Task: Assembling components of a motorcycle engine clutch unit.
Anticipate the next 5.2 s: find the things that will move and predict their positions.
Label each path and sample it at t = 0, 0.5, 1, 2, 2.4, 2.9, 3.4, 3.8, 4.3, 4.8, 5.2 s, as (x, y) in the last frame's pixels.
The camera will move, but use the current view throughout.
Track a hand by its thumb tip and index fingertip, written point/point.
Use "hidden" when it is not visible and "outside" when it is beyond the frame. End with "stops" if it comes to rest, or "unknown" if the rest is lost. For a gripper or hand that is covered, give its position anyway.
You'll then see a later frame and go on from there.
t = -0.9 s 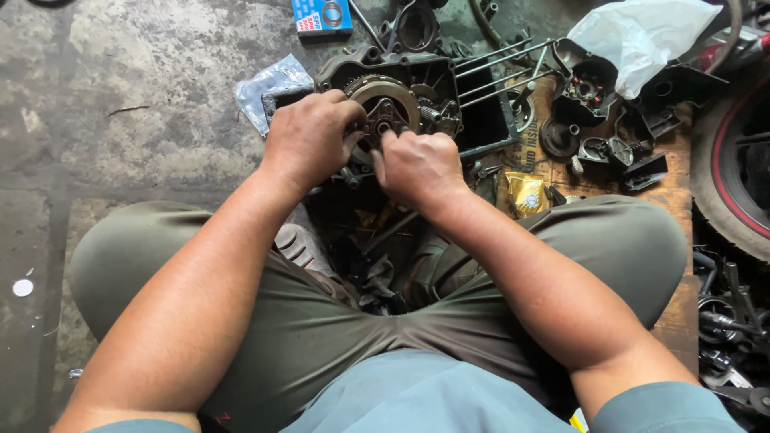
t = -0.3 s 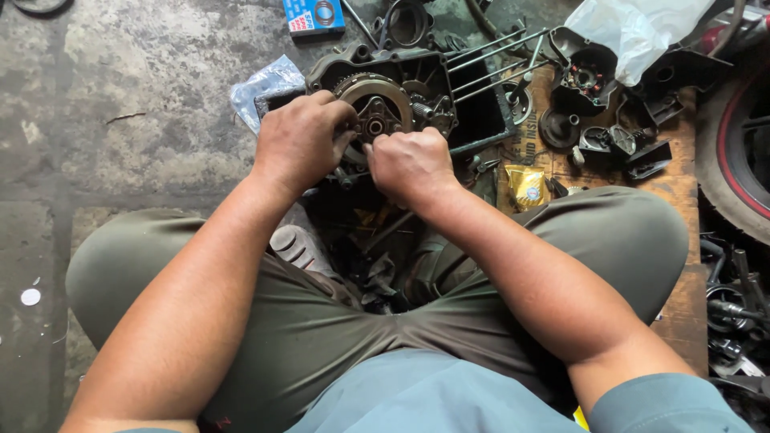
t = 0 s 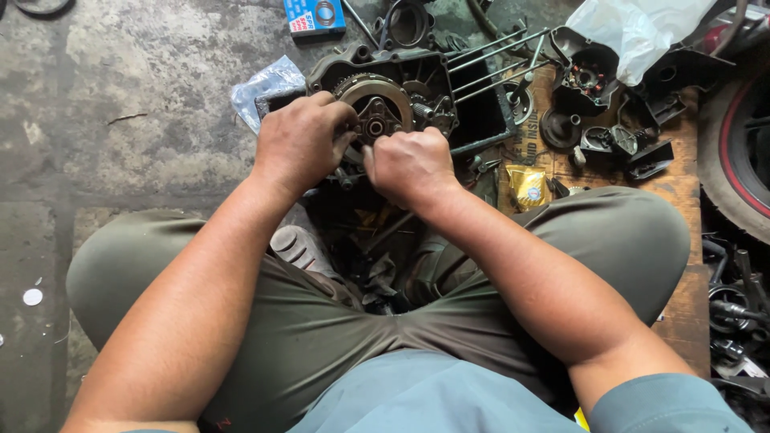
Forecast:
left hand: (351, 136)/(350, 121) (350, 135)/(350, 121) (352, 143)/(353, 108) (353, 142)/(356, 111) (357, 142)/(358, 113) (358, 141)/(360, 115) (357, 144)/(359, 113) (360, 139)/(359, 98) (353, 144)/(380, 76) (372, 131)/(372, 63) (374, 121)/(384, 83)
right hand: (367, 150)/(387, 160) (373, 152)/(387, 156) (395, 138)/(411, 113) (391, 132)/(405, 125) (396, 125)/(408, 128) (402, 128)/(401, 126) (403, 139)/(398, 126) (396, 142)/(394, 123) (397, 143)/(392, 119) (394, 148)/(400, 133) (399, 163)/(400, 140)

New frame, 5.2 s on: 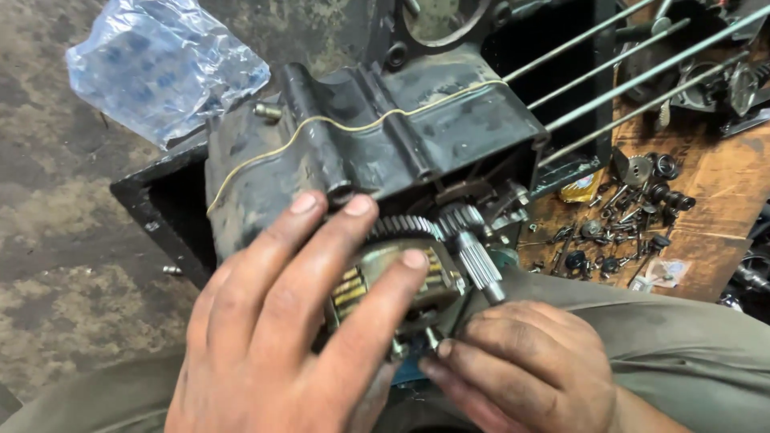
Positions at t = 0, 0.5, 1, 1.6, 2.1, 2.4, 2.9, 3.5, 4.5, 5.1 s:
left hand: (389, 335)/(408, 252) (386, 305)/(415, 253) (391, 357)/(417, 252) (393, 392)/(405, 313) (381, 386)/(375, 325) (381, 386)/(369, 329) (382, 386)/(370, 327) (377, 381)/(367, 317) (372, 376)/(363, 313) (369, 360)/(357, 297)
right hand: (437, 362)/(443, 352) (422, 368)/(449, 352) (427, 361)/(441, 344) (422, 381)/(449, 375) (416, 404)/(459, 407) (417, 409)/(461, 405) (416, 405)/(457, 401) (411, 404)/(455, 396) (407, 377)/(448, 375) (401, 385)/(440, 378)

